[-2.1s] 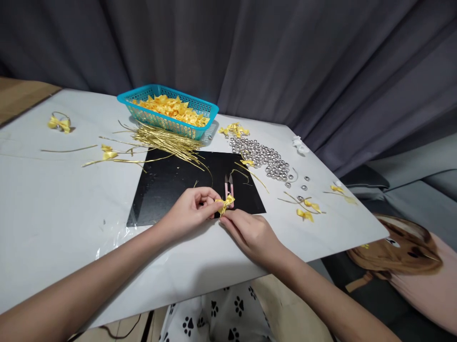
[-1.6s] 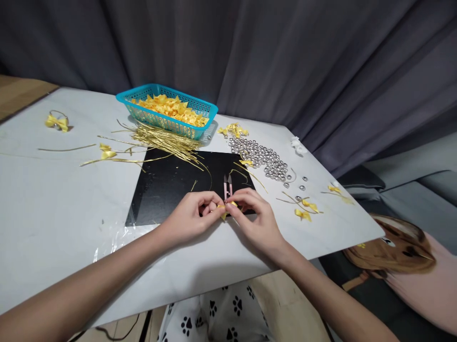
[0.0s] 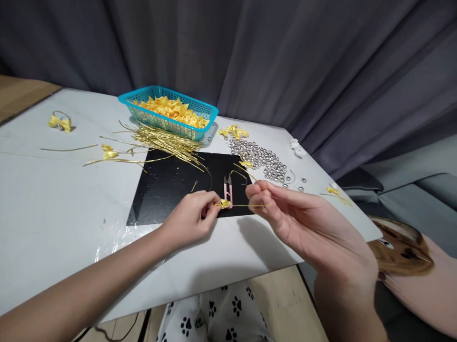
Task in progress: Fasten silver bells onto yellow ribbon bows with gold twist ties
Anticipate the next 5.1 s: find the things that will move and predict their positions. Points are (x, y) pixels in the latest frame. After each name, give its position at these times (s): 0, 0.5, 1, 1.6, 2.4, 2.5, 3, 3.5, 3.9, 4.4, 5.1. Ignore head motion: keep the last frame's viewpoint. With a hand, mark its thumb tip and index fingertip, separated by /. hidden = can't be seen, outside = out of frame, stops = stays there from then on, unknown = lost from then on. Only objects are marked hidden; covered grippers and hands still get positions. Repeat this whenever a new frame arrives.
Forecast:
yellow ribbon bow with silver bell: (225, 203) (227, 204) (230, 219) (231, 229) (230, 229) (230, 229) (230, 227) (228, 222) (228, 220) (228, 216) (214, 200)
gold twist tie: (245, 206) (281, 202) (259, 190) (241, 184) (247, 188) (247, 188) (249, 186) (251, 186) (251, 185) (247, 183) (226, 178)
left hand: (219, 208)/(219, 213) (220, 208)/(221, 214) (226, 221)/(222, 227) (229, 224)/(226, 231) (230, 222)/(224, 230) (231, 223)/(222, 231) (229, 223)/(220, 231) (226, 220)/(217, 227) (225, 216)/(227, 221) (228, 212)/(227, 216) (223, 187)/(214, 189)
right hand: (263, 184)/(256, 194) (343, 164)/(350, 230) (302, 142)/(297, 163) (258, 151)/(255, 146) (266, 153)/(263, 149) (266, 154)/(264, 149) (270, 153)/(268, 147) (279, 151)/(279, 146) (280, 152)/(281, 146) (271, 155)/(274, 150) (238, 174)/(243, 178)

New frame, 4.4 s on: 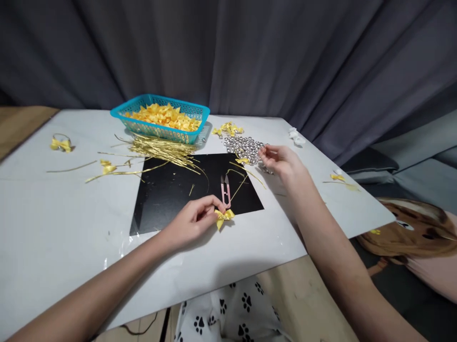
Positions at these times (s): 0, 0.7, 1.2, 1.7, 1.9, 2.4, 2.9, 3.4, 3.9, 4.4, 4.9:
yellow ribbon bow with silver bell: (224, 218) (208, 203) (210, 205) (211, 208) (212, 210) (214, 214) (215, 215) (216, 216) (216, 217) (217, 220) (217, 222)
gold twist tie: (242, 181) (219, 180) (226, 184) (227, 180) (226, 179) (225, 185) (225, 185) (225, 186) (225, 186) (218, 204) (218, 205)
pink thread snips: (226, 191) (226, 191) (230, 184) (246, 185) (253, 195) (236, 210) (230, 210) (230, 210) (229, 210) stops
left hand: (223, 213)/(223, 217) (215, 190)/(209, 191) (217, 194)/(215, 192) (216, 201)/(220, 191) (218, 204)/(222, 193) (220, 209)/(226, 197) (222, 212)/(226, 196) (221, 213)/(226, 196) (221, 214)/(228, 197) (221, 216)/(229, 198) (221, 218)/(230, 199)
right hand: (265, 149)/(267, 145) (232, 174)/(238, 177) (231, 188)/(236, 187) (257, 191)/(253, 191) (258, 191)/(259, 196) (235, 210)/(253, 222) (230, 208)/(246, 221) (231, 207)/(245, 219) (230, 209)/(248, 220) stops

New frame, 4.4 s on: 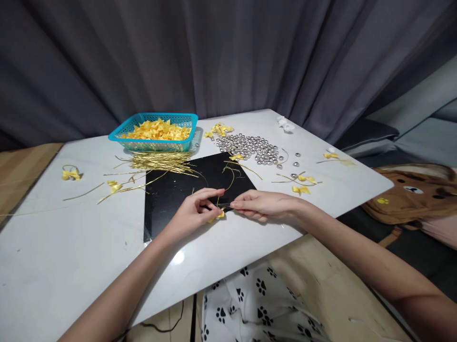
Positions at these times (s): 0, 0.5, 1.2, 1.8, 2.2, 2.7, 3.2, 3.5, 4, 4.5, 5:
yellow ribbon bow with silver bell: (219, 216) (220, 217) (219, 220) (216, 216) (215, 216) (215, 217) (218, 216) (217, 207) (220, 202) (222, 194) (223, 193)
gold twist tie: (218, 201) (218, 202) (219, 202) (216, 196) (218, 205) hidden hidden hidden (215, 195) (215, 190) (215, 190)
pink thread snips: (228, 206) (228, 208) (227, 209) (234, 194) (231, 187) hidden hidden hidden hidden (251, 198) (251, 198)
left hand: (222, 211)/(227, 194) (222, 213)/(228, 194) (223, 215)/(230, 194) (221, 211)/(223, 185) (219, 210)/(206, 170) (219, 211)/(203, 169) (221, 210)/(219, 195) (215, 205)/(218, 202) (216, 204)/(216, 206) (212, 200)/(213, 206) (208, 198)/(209, 205)
right hand: (228, 205)/(247, 211) (227, 206)/(247, 211) (226, 210)/(245, 213) (234, 198)/(247, 202) (228, 194)/(238, 194) (208, 205)/(213, 205) (221, 211)/(219, 212) (220, 203)/(223, 206) (221, 195)/(221, 197) (228, 189)/(229, 191) (231, 186)/(235, 188)

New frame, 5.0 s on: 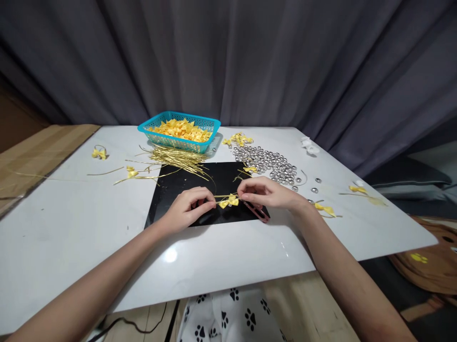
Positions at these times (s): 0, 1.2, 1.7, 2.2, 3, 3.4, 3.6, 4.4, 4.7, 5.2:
yellow ribbon bow with silver bell: (229, 201) (230, 210) (227, 210) (224, 207) (220, 199) (218, 188) (218, 194) (218, 207) (213, 200) (218, 197)
gold twist tie: (222, 197) (225, 203) (224, 203) (223, 200) (223, 191) (228, 183) (221, 204) (229, 216) (226, 209) (226, 207)
left hand: (214, 203)/(212, 211) (221, 209)/(220, 216) (218, 207)/(217, 210) (215, 204)/(213, 208) (216, 200)/(214, 195) (219, 196)/(219, 205) (218, 198)/(216, 208) (220, 211)/(214, 218) (213, 205)/(208, 210) (221, 206)/(213, 212)
right hand: (239, 197)/(243, 200) (232, 208)/(240, 209) (229, 211)/(236, 211) (227, 207)/(236, 210) (224, 203)/(230, 206) (222, 201)/(216, 201) (226, 200)/(222, 199) (225, 202)/(223, 201) (225, 202)/(225, 203) (227, 201)/(219, 186)

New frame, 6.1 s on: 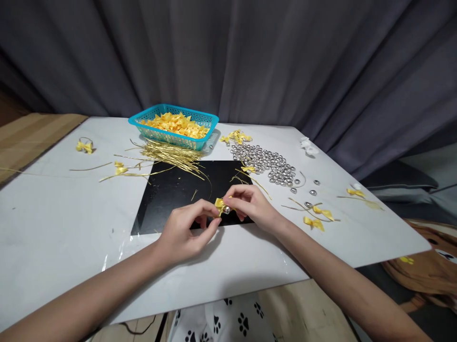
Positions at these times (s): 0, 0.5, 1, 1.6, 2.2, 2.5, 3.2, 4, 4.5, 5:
left hand: (216, 220)/(217, 217) (216, 209)/(213, 204) (216, 210)/(217, 209) (213, 212)/(217, 214) (218, 209)/(211, 204) (211, 202)/(210, 198) (215, 205)/(213, 203) (215, 211)/(216, 214) (210, 210)/(218, 210) (218, 207)/(215, 208)

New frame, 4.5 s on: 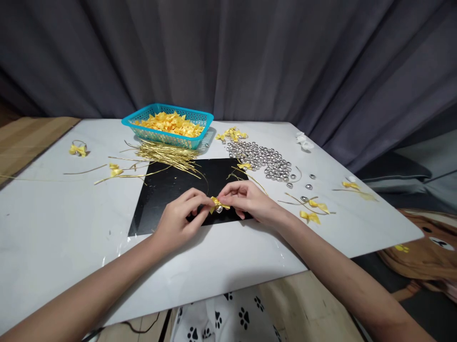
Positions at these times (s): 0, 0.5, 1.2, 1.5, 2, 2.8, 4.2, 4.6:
yellow ribbon bow with silver bell: (218, 205) (218, 210) (212, 200) (211, 199) (214, 201) (212, 203) (212, 209) (213, 206)
gold twist tie: hidden (224, 215) (218, 205) (219, 205) (227, 200) (225, 197) (217, 216) (217, 214)
left hand: (207, 208)/(214, 208) (214, 204)/(212, 206) (207, 197)/(203, 204) (206, 196)/(202, 204) (210, 199)/(205, 207) (212, 199)/(206, 209) (212, 201)/(208, 211) (212, 201)/(208, 212)
right hand: (217, 200)/(219, 203) (214, 204)/(216, 204) (218, 214)/(223, 218) (221, 214)/(228, 217) (218, 207)/(224, 208) (217, 200)/(215, 198) (218, 202)/(218, 206) (220, 200)/(220, 204)

